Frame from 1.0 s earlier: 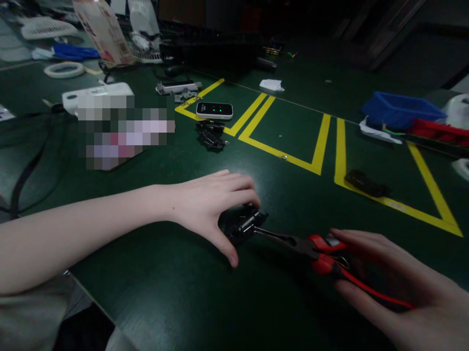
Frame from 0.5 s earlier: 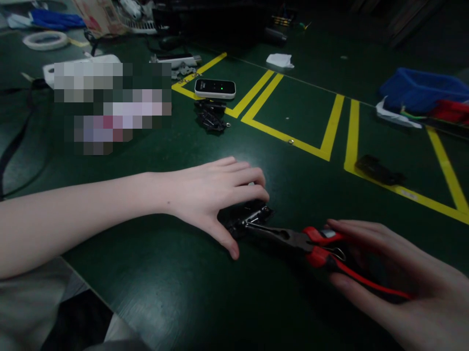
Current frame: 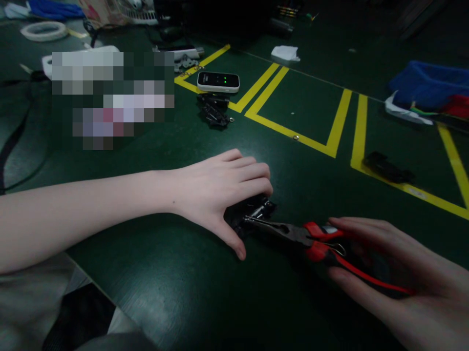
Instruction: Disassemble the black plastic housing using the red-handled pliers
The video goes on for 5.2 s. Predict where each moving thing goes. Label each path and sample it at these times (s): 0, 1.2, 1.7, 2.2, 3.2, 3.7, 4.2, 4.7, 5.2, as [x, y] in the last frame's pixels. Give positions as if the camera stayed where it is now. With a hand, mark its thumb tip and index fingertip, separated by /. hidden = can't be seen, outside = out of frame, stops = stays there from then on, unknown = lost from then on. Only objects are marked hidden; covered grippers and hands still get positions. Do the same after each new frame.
black plastic housing: [254, 213] [246, 197] [243, 198] [248, 200] [255, 206] [263, 200] [275, 206] [266, 224] [269, 227]
left hand: [250, 255]/[269, 195] [255, 235]/[258, 183] [251, 230]/[273, 181] [255, 236]/[280, 182] [271, 246]/[266, 179] [253, 220]/[279, 175] [254, 210]/[281, 185] [255, 191]/[277, 182] [246, 214]/[287, 191]

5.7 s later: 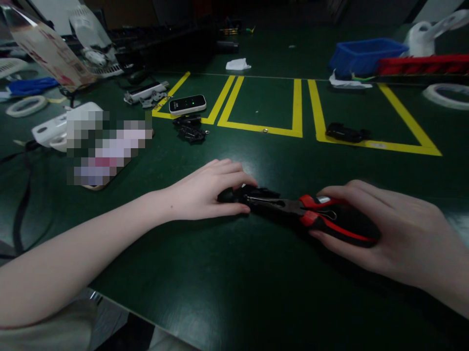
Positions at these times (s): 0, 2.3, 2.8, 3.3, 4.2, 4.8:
red-handled needle-nose pliers: [308, 211] [396, 175] [388, 188] [380, 200] [404, 165] [348, 172]
black plastic housing: [256, 199] [264, 202] [264, 202] [260, 204] [255, 212] [258, 217]
left hand: [250, 209]/[257, 188] [247, 134]/[250, 108] [254, 174]/[254, 163] [252, 242]/[264, 178] [289, 253]/[319, 194] [292, 255]/[310, 206]
right hand: [317, 232]/[319, 199] [450, 173]/[367, 174] unknown

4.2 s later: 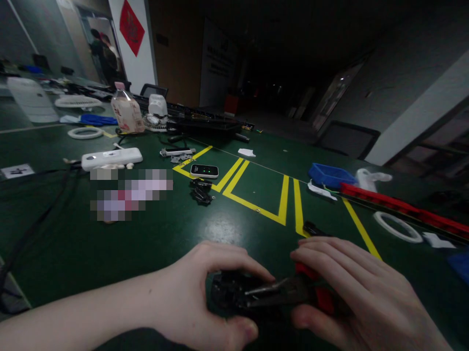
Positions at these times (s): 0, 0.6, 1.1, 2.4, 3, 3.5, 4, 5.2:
red-handled needle-nose pliers: [311, 289] [291, 281] [286, 278] [282, 265] [283, 267] [284, 266] [280, 267] [281, 263]
black plastic housing: [236, 294] [236, 298] [239, 290] [249, 276] [248, 274] [248, 272] stops
left hand: [252, 337]/[277, 291] [254, 341]/[273, 298] outside/[268, 292] [276, 336]/[256, 246] [271, 319]/[258, 256] [269, 314]/[258, 256] [267, 311]/[257, 258] [269, 312]/[258, 253]
right hand: [290, 304]/[295, 258] [294, 280]/[286, 269] [286, 269]/[283, 273] [273, 268]/[280, 265] [272, 275]/[287, 269] [272, 269]/[286, 266] [268, 266]/[281, 270] [269, 267]/[281, 263]

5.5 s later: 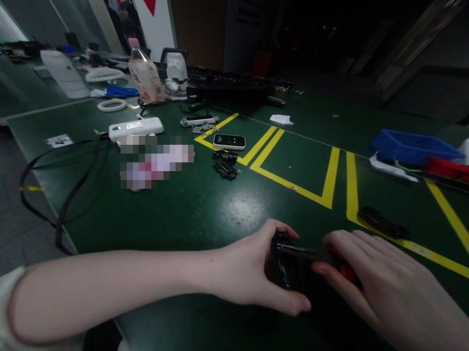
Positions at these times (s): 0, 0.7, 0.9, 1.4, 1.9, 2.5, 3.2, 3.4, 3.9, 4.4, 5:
red-handled needle-nose pliers: [332, 259] [340, 262] [337, 264] [342, 262] [340, 260] [340, 265] [338, 262] [340, 263] [339, 261] [344, 262] [344, 261]
left hand: [313, 319]/[299, 243] [320, 327]/[297, 242] [317, 329]/[301, 245] [319, 324]/[299, 240] [317, 324]/[300, 240] [317, 333]/[302, 247] [316, 332]/[299, 248] [316, 334]/[300, 248] [313, 326]/[305, 241] stops
right hand: [313, 262]/[327, 258] [321, 266]/[335, 261] [314, 266]/[332, 264] [321, 264]/[338, 264] [319, 261]/[336, 261] [319, 264]/[337, 266] [316, 263]/[332, 266] [318, 262]/[337, 264] [317, 262]/[334, 261] [324, 261]/[340, 263] [326, 262]/[344, 265]

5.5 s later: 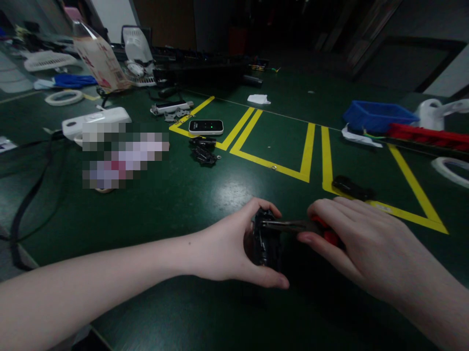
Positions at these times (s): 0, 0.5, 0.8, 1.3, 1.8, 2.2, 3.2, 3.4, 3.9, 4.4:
red-handled needle-nose pliers: [319, 228] [314, 231] [319, 228] [317, 229] [327, 224] [326, 227] [332, 229] [337, 228] [339, 245] [331, 246]
left hand: [295, 294]/[282, 220] [294, 299]/[280, 224] [294, 291]/[282, 222] [290, 291]/[281, 223] [285, 218]/[280, 194] [268, 200]/[285, 206] [289, 256]/[292, 218] [289, 267]/[290, 220] [293, 274]/[283, 226] [292, 279]/[287, 232]
right hand: [300, 234]/[317, 232] [293, 235]/[310, 233] [300, 232]/[318, 232] [298, 233]/[314, 233] [308, 229]/[324, 226] [306, 233]/[323, 231] [313, 236]/[333, 229] [318, 235]/[334, 227] [318, 256]/[328, 237] [314, 257]/[325, 241]

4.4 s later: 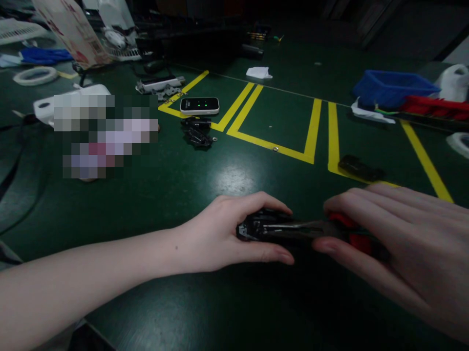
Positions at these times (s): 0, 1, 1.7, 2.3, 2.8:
red-handled needle-nose pliers: [341, 231] [336, 235] [328, 238] [335, 238] [335, 239]
black plastic housing: [264, 227] [264, 231] [264, 238] [265, 235] [264, 233]
left hand: [297, 268]/[291, 217] [299, 271]/[288, 233] [295, 276]/[280, 238] [296, 278]/[284, 235] [296, 273]/[284, 232]
right hand: [322, 243]/[332, 225] [313, 247]/[334, 237] [307, 248]/[321, 239] [315, 248]/[329, 239] [311, 245]/[329, 232]

